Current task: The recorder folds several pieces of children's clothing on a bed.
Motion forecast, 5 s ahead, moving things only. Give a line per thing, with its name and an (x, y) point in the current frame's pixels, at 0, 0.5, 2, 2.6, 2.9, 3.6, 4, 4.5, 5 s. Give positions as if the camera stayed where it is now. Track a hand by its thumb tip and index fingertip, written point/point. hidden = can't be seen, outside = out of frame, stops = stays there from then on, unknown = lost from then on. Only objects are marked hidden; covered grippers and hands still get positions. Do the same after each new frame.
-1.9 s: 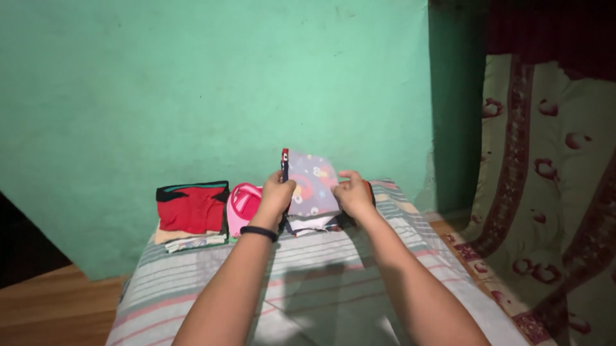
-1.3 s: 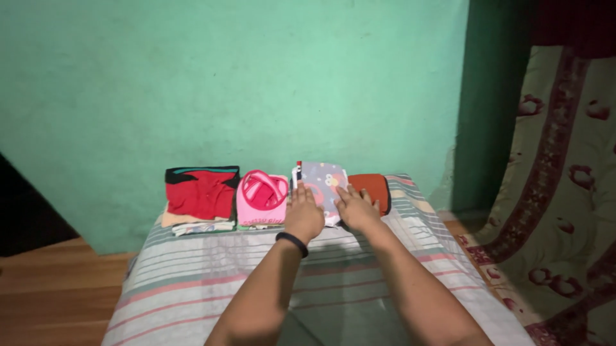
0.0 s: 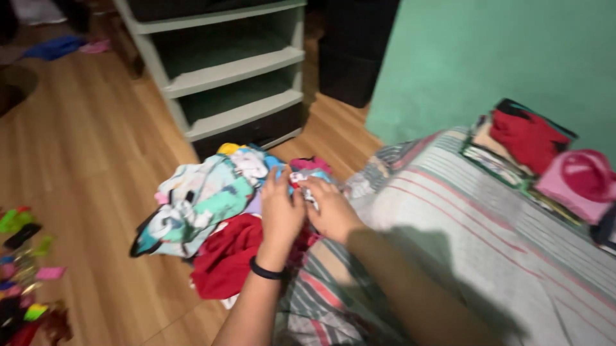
mint green cat-print tank top: (227, 197) (231, 186) (573, 240) (580, 253) (581, 264) (571, 260) (532, 253) (567, 274) (580, 280)
left hand: (298, 190)/(287, 168) (243, 195)/(228, 193) (523, 260)/(534, 226) (501, 215)/(512, 222) (523, 244)/(524, 250) (523, 249)/(524, 251) (498, 201)/(515, 211) (575, 257)/(560, 194) (524, 232)/(521, 233)
right hand: (307, 203)/(302, 182) (279, 217)/(274, 199) outside outside (534, 256)/(531, 253) (532, 264)/(522, 263) outside/(593, 266) outside outside

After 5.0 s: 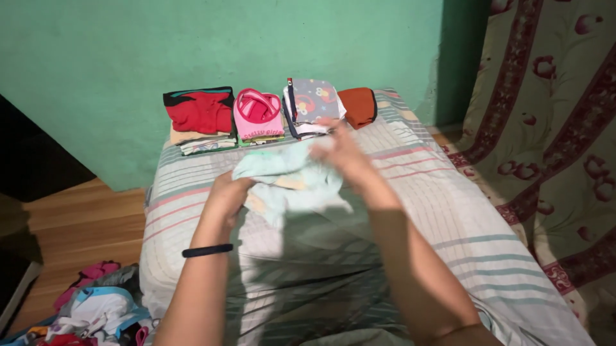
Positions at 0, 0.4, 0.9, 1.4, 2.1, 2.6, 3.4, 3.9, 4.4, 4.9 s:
mint green cat-print tank top: (291, 183) (285, 184) (273, 193) (290, 187) (295, 196) (300, 185) (294, 182) (328, 147) (287, 126) (277, 165)
left hand: (253, 180)/(256, 180) (264, 187)/(250, 169) (236, 172)/(261, 164) (245, 198)/(255, 195) (250, 200)/(240, 212) (234, 185)/(227, 170) (279, 179)/(266, 149) (265, 182)/(252, 151) (193, 128)/(178, 124) (250, 134)/(248, 136)
right hand: (315, 145)/(318, 123) (308, 161)/(292, 161) (301, 178)/(303, 173) (335, 133)/(324, 137) (332, 172)/(348, 184) (349, 154)/(353, 140) (291, 155)/(292, 148) (360, 62)/(362, 59) (365, 52)/(356, 35) (316, 108)/(315, 85)

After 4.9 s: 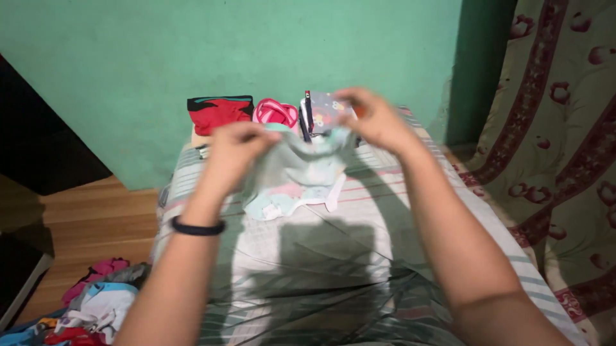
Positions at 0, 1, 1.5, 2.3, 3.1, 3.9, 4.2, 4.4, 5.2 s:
mint green cat-print tank top: (296, 171) (291, 151) (288, 125) (301, 199) (298, 201) (307, 204) (306, 201) (310, 201) (298, 197)
left hand: (275, 139)/(272, 141) (217, 132)/(213, 130) (215, 118)/(213, 112) (253, 248)/(253, 238) (245, 249)/(241, 241) (272, 166)/(266, 171) (267, 164)/(257, 157) (265, 157)/(258, 153) (289, 178)/(272, 164)
right hand: (338, 118)/(338, 97) (374, 87)/(369, 82) (365, 91)/(358, 86) (383, 229)/(376, 219) (380, 232)/(373, 223) (346, 161)/(352, 162) (340, 146)/(341, 145) (343, 145)/(347, 138) (303, 178)/(313, 161)

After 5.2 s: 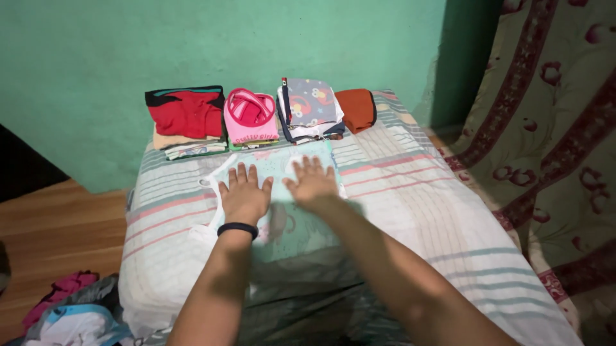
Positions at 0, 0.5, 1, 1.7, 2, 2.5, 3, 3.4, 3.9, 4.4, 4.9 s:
mint green cat-print tank top: (281, 200) (280, 198) (284, 207) (281, 186) (280, 185) (282, 185) (281, 178) (287, 178) (290, 180) (285, 194) (280, 196)
left hand: (270, 180)/(251, 165) (283, 217)/(265, 191) (249, 278)/(235, 245) (231, 193)/(219, 196) (233, 199)/(220, 206) (280, 198)/(272, 187) (268, 198)/(241, 181) (248, 159)/(238, 161) (241, 154)/(234, 151) (231, 188)/(236, 182) (251, 192)/(237, 177)
right hand: (286, 179)/(296, 160) (291, 223)/(291, 196) (360, 253)/(352, 235) (332, 175)/(341, 171) (330, 177)/(342, 173) (301, 198)/(293, 184) (306, 195)/(327, 170) (324, 147)/(324, 147) (328, 144)/(332, 139) (337, 178)/(331, 171) (315, 187)/(321, 171)

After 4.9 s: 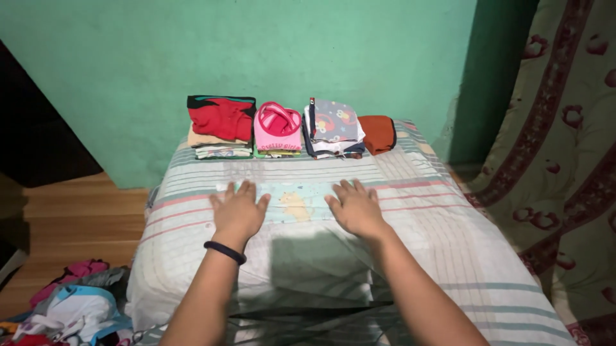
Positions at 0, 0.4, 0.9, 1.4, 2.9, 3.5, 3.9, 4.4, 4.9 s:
mint green cat-print tank top: (294, 204) (292, 203) (281, 202) (270, 205) (241, 206) (247, 173) (254, 223) stops
left hand: (268, 196)/(256, 182) (262, 199)/(246, 181) (331, 200)/(321, 185) (323, 189)/(321, 181) (292, 196)/(266, 181) (221, 166)/(221, 151) (227, 235)/(204, 224) (241, 210)/(228, 183) (236, 206)/(238, 197)
right hand: (328, 199)/(334, 185) (341, 189)/(358, 171) (358, 191)/(354, 184) (354, 185)/(351, 183) (308, 185)/(315, 175) (299, 182)/(289, 177) (283, 200)/(285, 190) (275, 209)/(280, 188) (276, 204)/(272, 196)

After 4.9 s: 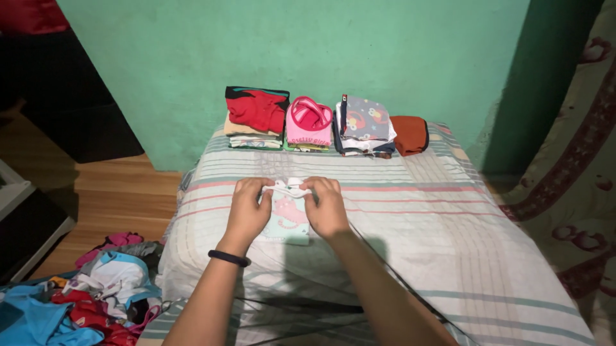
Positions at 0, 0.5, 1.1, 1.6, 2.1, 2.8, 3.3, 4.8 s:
mint green cat-print tank top: (288, 212) (287, 211) (288, 212) (288, 210) (280, 217) (276, 215) (275, 214) (291, 212)
left hand: (270, 193)/(271, 185) (270, 187)/(268, 176) (274, 188)/(267, 181) (273, 184)/(265, 178) (274, 188)/(255, 170) (268, 222)/(259, 225) (262, 216)/(253, 223) (281, 192)/(276, 188)
right hand: (307, 195)/(304, 187) (315, 183)/(311, 183) (307, 188)/(310, 184) (310, 187)/(314, 182) (275, 191)/(269, 176) (273, 205)/(270, 187) (275, 203)/(270, 187) (308, 191)/(311, 183)

